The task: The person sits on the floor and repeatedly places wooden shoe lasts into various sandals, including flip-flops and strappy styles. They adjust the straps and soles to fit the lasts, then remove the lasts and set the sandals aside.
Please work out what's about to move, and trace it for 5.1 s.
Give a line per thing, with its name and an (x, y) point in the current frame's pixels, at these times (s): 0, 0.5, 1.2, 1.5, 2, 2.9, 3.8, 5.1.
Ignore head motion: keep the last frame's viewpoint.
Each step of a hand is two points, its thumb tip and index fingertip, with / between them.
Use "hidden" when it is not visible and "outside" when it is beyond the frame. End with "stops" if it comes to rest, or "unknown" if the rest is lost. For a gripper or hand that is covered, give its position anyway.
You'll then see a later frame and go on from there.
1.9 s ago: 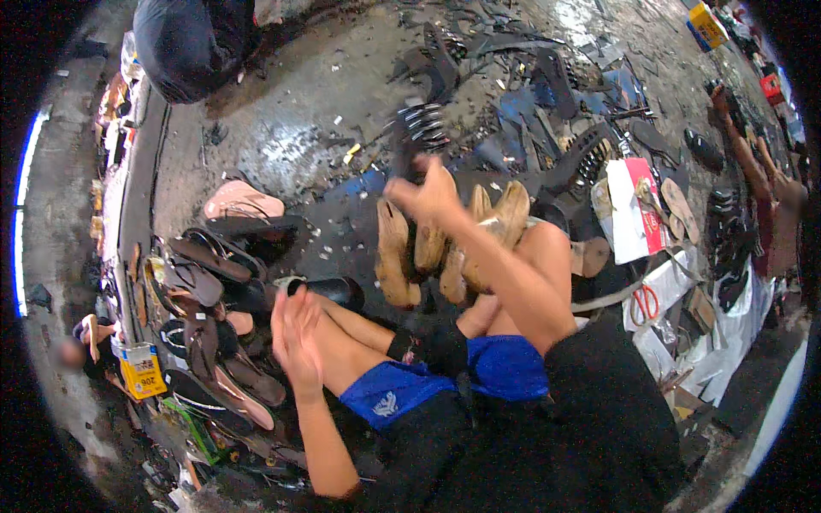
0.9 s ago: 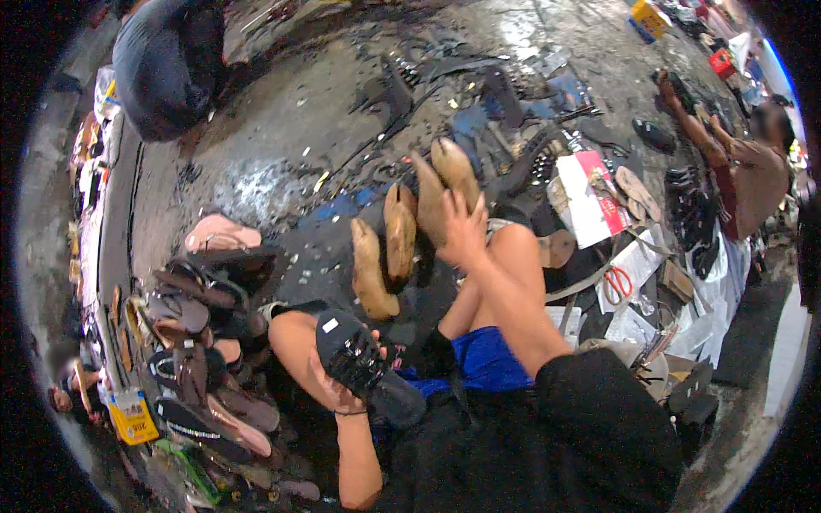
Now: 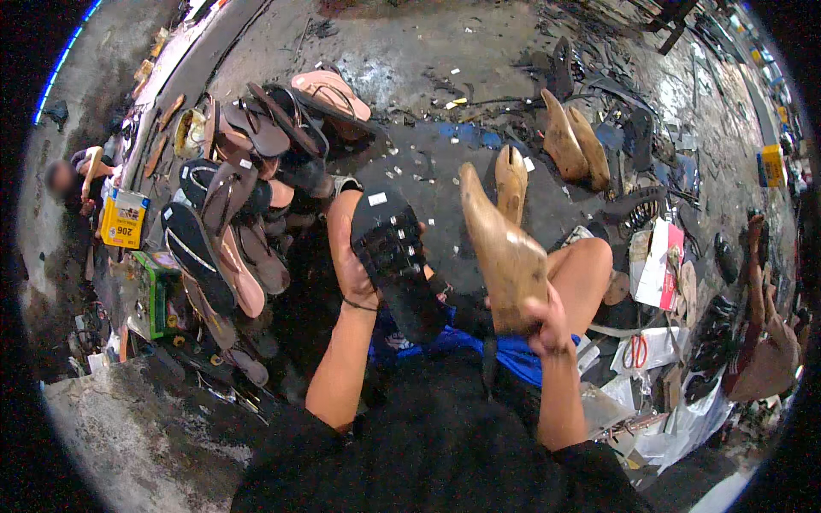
black strappy sandal: (395, 263) (414, 282) (426, 311) (425, 311) (424, 310) (440, 350) (436, 350) (463, 348)
wooden shoe last: (505, 256) (434, 330) (443, 353) (442, 349) (439, 353) (443, 386) (438, 387) (466, 390)
left hand: (339, 217)/(393, 200) (367, 254)/(429, 248) (385, 263)/(415, 258) (416, 265)/(430, 248) (422, 259)/(432, 261) (452, 299)/(465, 292) (444, 296)/(460, 291) (426, 277)/(465, 284)
right hand: (527, 302)/(508, 267) (441, 380)/(472, 329) (444, 388)/(476, 349) (440, 383)/(474, 344) (436, 389)/(471, 344) (476, 307)/(450, 310) (469, 331)/(438, 338) (453, 278)/(466, 282)

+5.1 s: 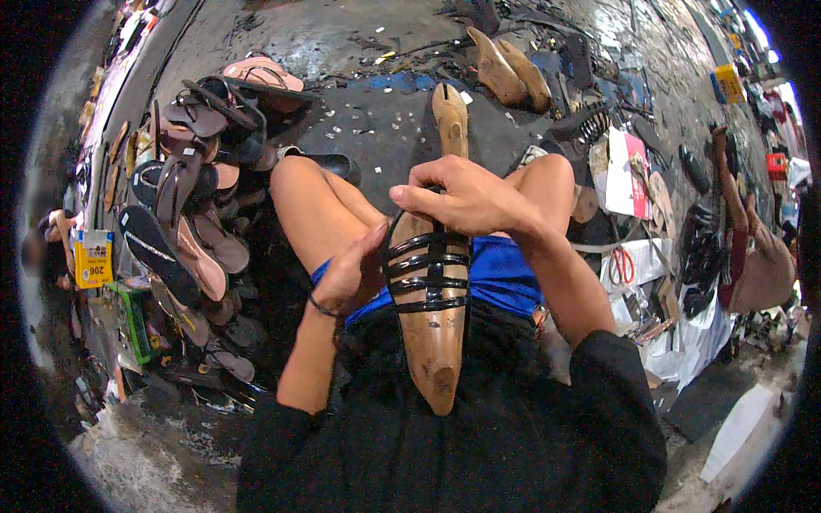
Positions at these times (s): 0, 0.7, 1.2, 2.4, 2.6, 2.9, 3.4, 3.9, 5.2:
black strappy sandal: (427, 276) (422, 281) (422, 283) (412, 289) (415, 293) (408, 285) (397, 293) (393, 297) (441, 285)
wooden shoe last: (431, 308) (428, 312) (428, 314) (436, 327) (440, 327) (418, 316) (408, 321) (405, 322) (444, 314)
left hand: (371, 208)/(416, 211) (380, 266)/(404, 251) (384, 288)/(405, 274) (448, 217)/(443, 226) (454, 219)/(447, 225) (420, 217)/(423, 219) (396, 222)/(403, 216) (385, 225)/(392, 210) (403, 227)/(432, 227)
right hand: (393, 194)/(413, 206) (391, 196)/(413, 211) (395, 196)/(416, 212) (429, 318)/(440, 292) (439, 313)/(447, 295) (454, 246)/(444, 237) (425, 230)/(396, 240) (424, 248)/(397, 255) (417, 200)/(428, 205)

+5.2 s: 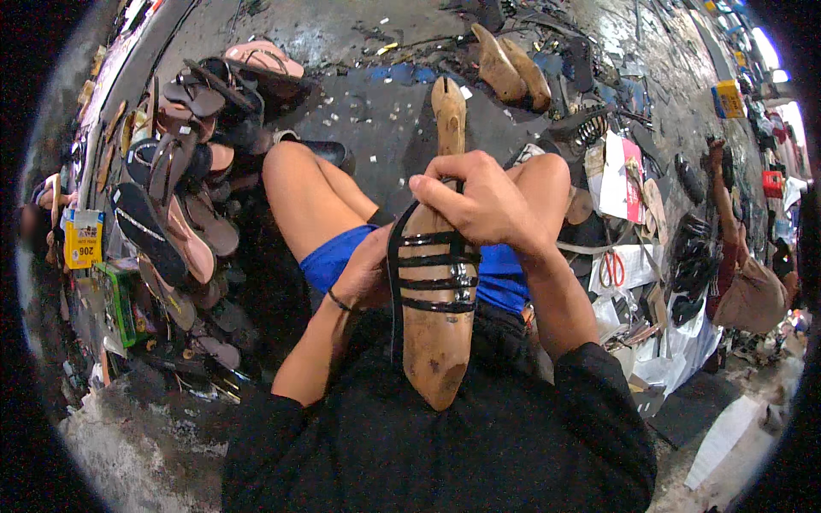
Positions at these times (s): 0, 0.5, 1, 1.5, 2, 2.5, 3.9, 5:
black strappy sandal: (434, 276) (435, 275) (434, 273) (428, 271) (452, 252) (468, 254) stops
left hand: (398, 215)/(427, 218) (391, 250)/(416, 235) (391, 276)/(410, 260) (394, 263)/(420, 258) (426, 211)/(454, 193) (472, 204)/(465, 196) (467, 253)/(460, 198) (461, 267)/(451, 197)
right hand: (414, 187)/(424, 194) (423, 187)/(428, 196) (424, 187)/(426, 195) (420, 177)/(423, 194) (510, 194)/(490, 186) (497, 233)/(499, 211) (482, 251)/(496, 210) (475, 274)/(495, 221)

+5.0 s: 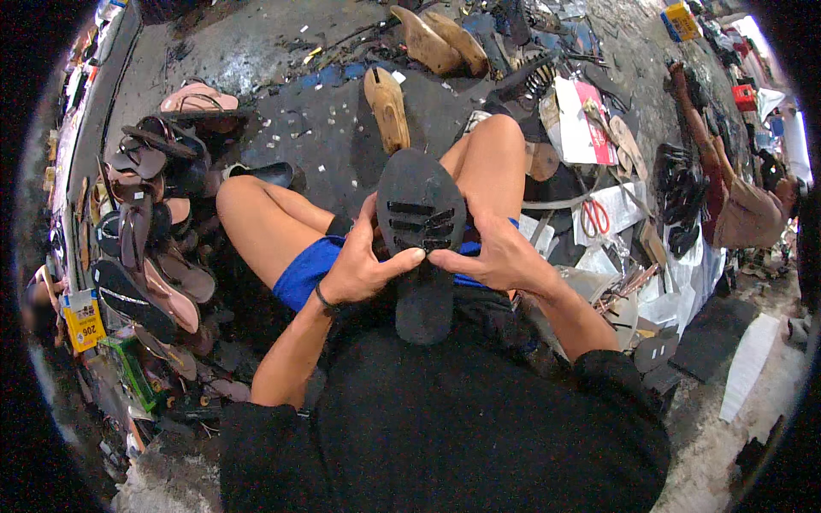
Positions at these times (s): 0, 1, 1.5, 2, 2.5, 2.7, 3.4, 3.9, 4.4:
black strappy sandal: (422, 244) (311, 202) (323, 149) (255, 174) (301, 155) (251, 133) hidden hidden (95, 205)
black strappy sandal: (523, 81) (523, 81) (523, 81) (523, 81) (523, 81) (523, 81) (534, 67) (238, 174) (236, 173)
wooden shoe last: hidden (358, 211) (358, 172) (387, 157) (365, 158) (356, 159) stops
wooden shoe last: (386, 110) (386, 110) (386, 110) (386, 110) (386, 110) (386, 110) (386, 110) (386, 110) (363, 219)
left hand: (421, 256)/(397, 186) (244, 172)/(313, 129) (249, 146)/(306, 119) (187, 169)/(233, 118) (267, 195)/(276, 164) (265, 170)/(244, 155) (256, 199)/(231, 181) (184, 182)/(234, 131) (193, 191)/(243, 131)
right hand: (437, 260)/(448, 199) (389, 231)/(375, 208) (365, 231)/(385, 176) (387, 185)/(398, 158) (313, 133)/(309, 90) (285, 122)/(302, 74) (504, 83)/(515, 91) (344, 151)/(358, 122) (400, 233)/(388, 204)

